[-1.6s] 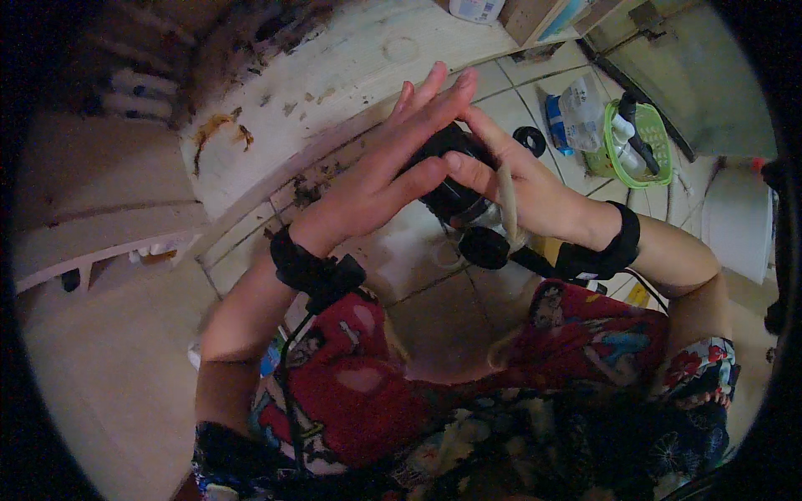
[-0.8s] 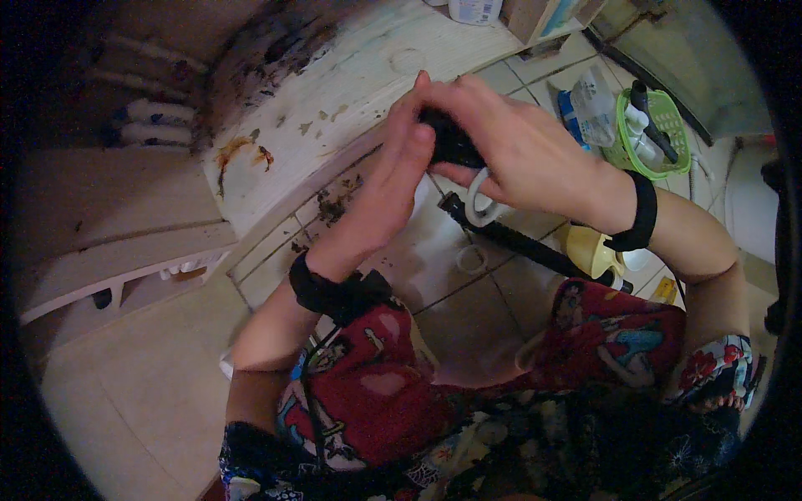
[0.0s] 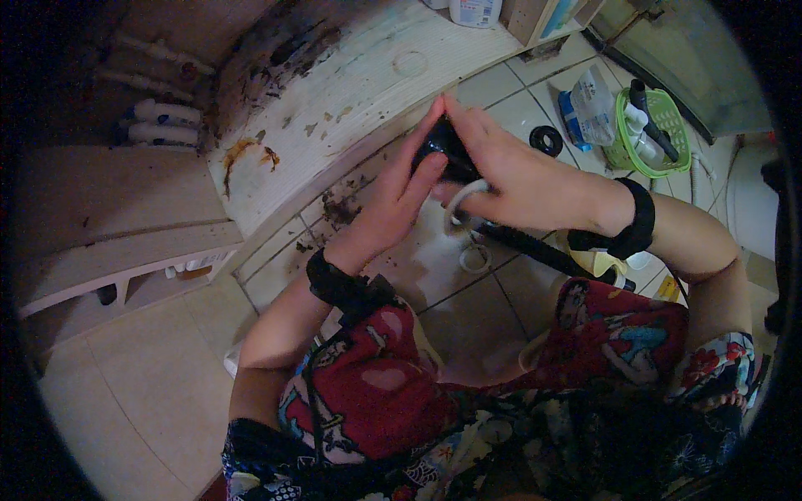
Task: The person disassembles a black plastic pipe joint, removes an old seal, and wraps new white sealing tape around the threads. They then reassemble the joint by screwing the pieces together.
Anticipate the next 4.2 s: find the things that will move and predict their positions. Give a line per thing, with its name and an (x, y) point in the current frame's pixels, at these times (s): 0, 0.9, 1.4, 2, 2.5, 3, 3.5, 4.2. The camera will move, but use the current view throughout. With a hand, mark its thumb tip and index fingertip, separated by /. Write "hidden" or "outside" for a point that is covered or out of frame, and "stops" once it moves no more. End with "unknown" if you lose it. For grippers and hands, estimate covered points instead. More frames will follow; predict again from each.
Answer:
black and clear plastic pipe joint: (449, 163) (460, 177) (430, 192) (428, 199) (421, 214) (415, 206) (377, 172) (379, 194)
white sealing tape roll: (470, 203) (492, 136) (511, 146) (514, 149) (509, 165) (509, 161) (497, 164) (490, 248)
left hand: (439, 159)/(435, 108) (413, 130)/(446, 119) (409, 116)/(461, 150) (411, 110)/(464, 144) (408, 124)/(469, 154) (364, 115)/(458, 148) (348, 110)/(400, 126) (354, 137)/(396, 151)
right hand: (454, 187)/(442, 100) (466, 122)/(459, 109) (473, 140)/(464, 137) (474, 151)/(454, 140) (471, 170)/(446, 154) (474, 169)/(461, 154) (494, 165)/(461, 143) (488, 253)/(479, 243)

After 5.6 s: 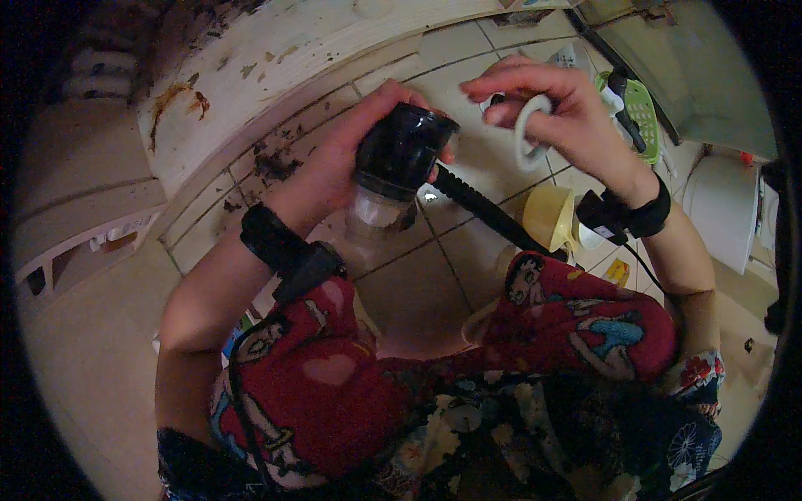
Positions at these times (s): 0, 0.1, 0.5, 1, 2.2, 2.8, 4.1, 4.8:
black and clear plastic pipe joint: (396, 173) (399, 174) (391, 192) (399, 193) (435, 174) (429, 171) (424, 90) (427, 63)
white sealing tape roll: (533, 133) (514, 148) (505, 162) (513, 173) (529, 163) (514, 174) (523, 143) (534, 142)
left hand: (388, 79)/(431, 110) (389, 78)/(437, 111) (392, 86)/(447, 128) (405, 89)/(446, 134) (423, 92)/(447, 84) (424, 112)/(445, 77) (425, 141)/(428, 53) (418, 151)/(497, 97)
right hand: (504, 124)/(479, 100) (487, 137)/(458, 121) (483, 154)/(452, 147) (485, 159)/(454, 144) (492, 139)/(492, 121) (490, 149)/(467, 123) (483, 123)/(485, 85) (511, 116)/(514, 101)

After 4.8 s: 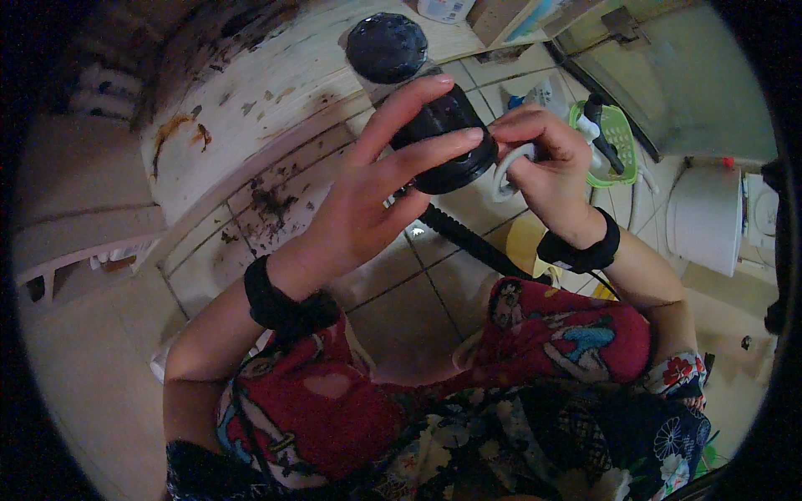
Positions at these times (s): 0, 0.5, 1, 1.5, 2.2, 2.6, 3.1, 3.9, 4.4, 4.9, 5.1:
black and clear plastic pipe joint: (421, 106) (414, 94) (419, 96) (419, 100) (426, 104) (426, 97) (423, 99) (445, 145) (429, 157) (430, 168) (440, 190)
white sealing tape roll: (513, 173) (526, 193) (522, 193) (519, 194) (530, 194) (523, 185) (522, 187) (515, 162) (493, 146) (478, 200) (486, 230)
left hand: (412, 184)/(480, 137) (422, 167)/(468, 126) (432, 178)/(473, 134) (448, 187)/(481, 138) (440, 194)/(479, 157) (442, 188)/(477, 145) (444, 190)/(474, 148) (421, 131)/(443, 111) (396, 121)/(425, 136) (387, 127)/(400, 123) (406, 134)/(429, 113)
right hand: (492, 151)/(495, 138) (471, 175)/(478, 119) (472, 165)/(475, 120) (470, 167)/(485, 130) (481, 176)/(491, 143) (473, 172)/(496, 144) (471, 175)/(506, 156) (456, 144)/(478, 118) (437, 136)/(422, 93) (437, 216)/(447, 160) (437, 237)/(453, 181)

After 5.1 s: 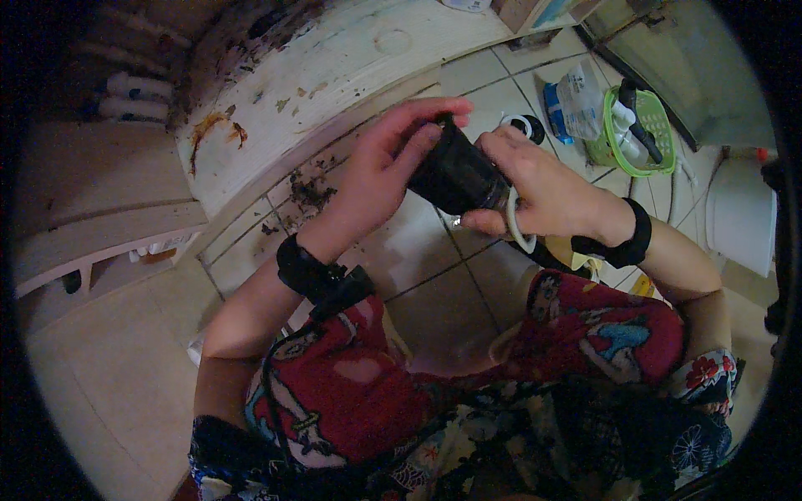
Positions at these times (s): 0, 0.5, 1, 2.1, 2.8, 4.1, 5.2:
black and clear plastic pipe joint: (471, 179) (472, 179) (483, 177) (499, 176) (481, 138) (479, 159) (493, 171)
white sealing tape roll: (519, 219) (522, 225) (530, 224) (559, 155) (539, 162) (538, 193) (556, 153)
left hand: (434, 124)/(457, 102) (425, 129)/(462, 114) (464, 184)/(473, 103) (489, 178)/(488, 126) (431, 97)/(455, 80) (407, 92)/(458, 113) (439, 94)/(492, 90)
right hand: (469, 226)/(486, 170) (467, 226)/(478, 176) (475, 224)/(478, 169) (516, 125)/(471, 186) (493, 156)/(480, 114) (481, 174)/(470, 131) (515, 117)/(480, 152)

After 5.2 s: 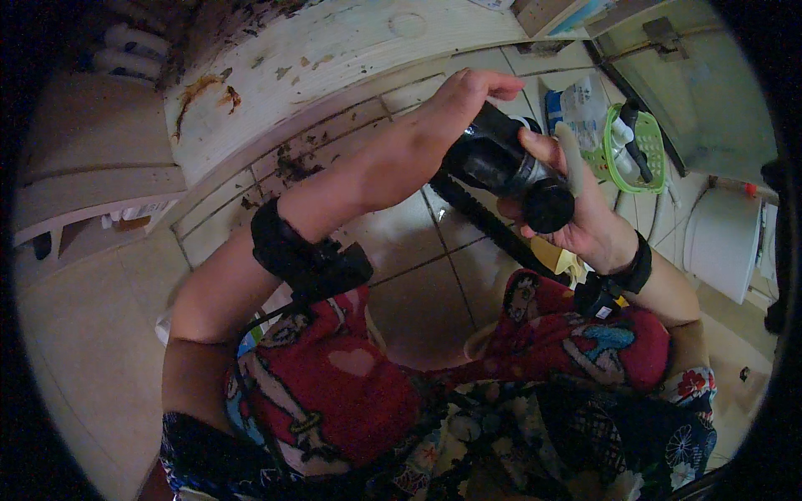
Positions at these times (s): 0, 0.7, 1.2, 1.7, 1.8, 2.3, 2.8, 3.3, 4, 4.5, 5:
black and clear plastic pipe joint: (509, 165) (515, 171) (505, 168) (513, 187) (509, 176) (509, 147) (530, 164) (518, 159) (516, 139) (507, 153) (508, 176)
white sealing tape roll: (569, 158) (567, 150) (558, 148) (575, 170) (575, 168) (560, 141) (577, 146) (580, 167) (552, 205) (531, 217) (527, 243)
left hand: (481, 77)/(520, 86) (482, 86)/(510, 116) (483, 111)/(504, 115) (475, 92)/(521, 95) (464, 63)/(519, 86) (484, 76)/(515, 78) (531, 94)/(555, 71) (476, 49)/(517, 48) (428, 50)/(507, 87) (427, 58)/(500, 84) (446, 79)/(508, 106)
right hand: (534, 116)/(493, 145) (531, 123)/(491, 166) (522, 131)/(483, 175) (537, 136)/(493, 165) (536, 133)/(493, 163) (530, 128)/(472, 160) (545, 121)/(488, 150) (564, 140)/(503, 133) (523, 195)/(515, 123) (508, 205)/(497, 142) (506, 231)/(497, 180)

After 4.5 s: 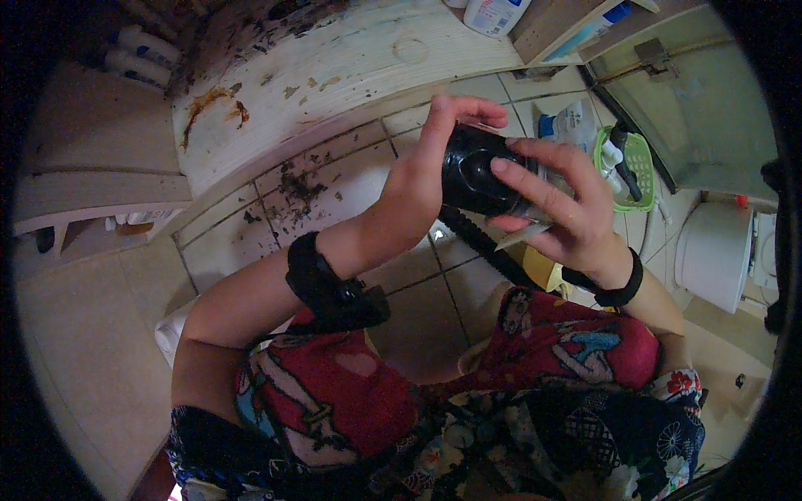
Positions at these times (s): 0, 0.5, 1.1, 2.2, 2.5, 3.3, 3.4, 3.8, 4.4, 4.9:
black and clear plastic pipe joint: (501, 178) (502, 199) (451, 146) (437, 153) (462, 164) (493, 142) (499, 136) (504, 148) (502, 87) outside
white sealing tape roll: (523, 235) (519, 259) (504, 167) hidden hidden hidden hidden hidden hidden hidden
left hand: (434, 91)/(497, 114) (450, 112)/(503, 134) (424, 100)/(435, 121) (484, 97)/(460, 113) (497, 122)/(496, 120) (530, 78)/(531, 26) (529, 78)/(528, 15) (537, 107)/(524, 13) (495, 7)/(496, 3) outside
right hand: (502, 225)/(493, 169) (500, 249)/(492, 203) (488, 161)/(473, 116) (417, 187)/(410, 146) (435, 195)/(441, 151) (428, 188)/(505, 121) (435, 182)/(518, 122) (438, 192)/(527, 133) (474, 129)/(551, 86) (470, 93)/outside

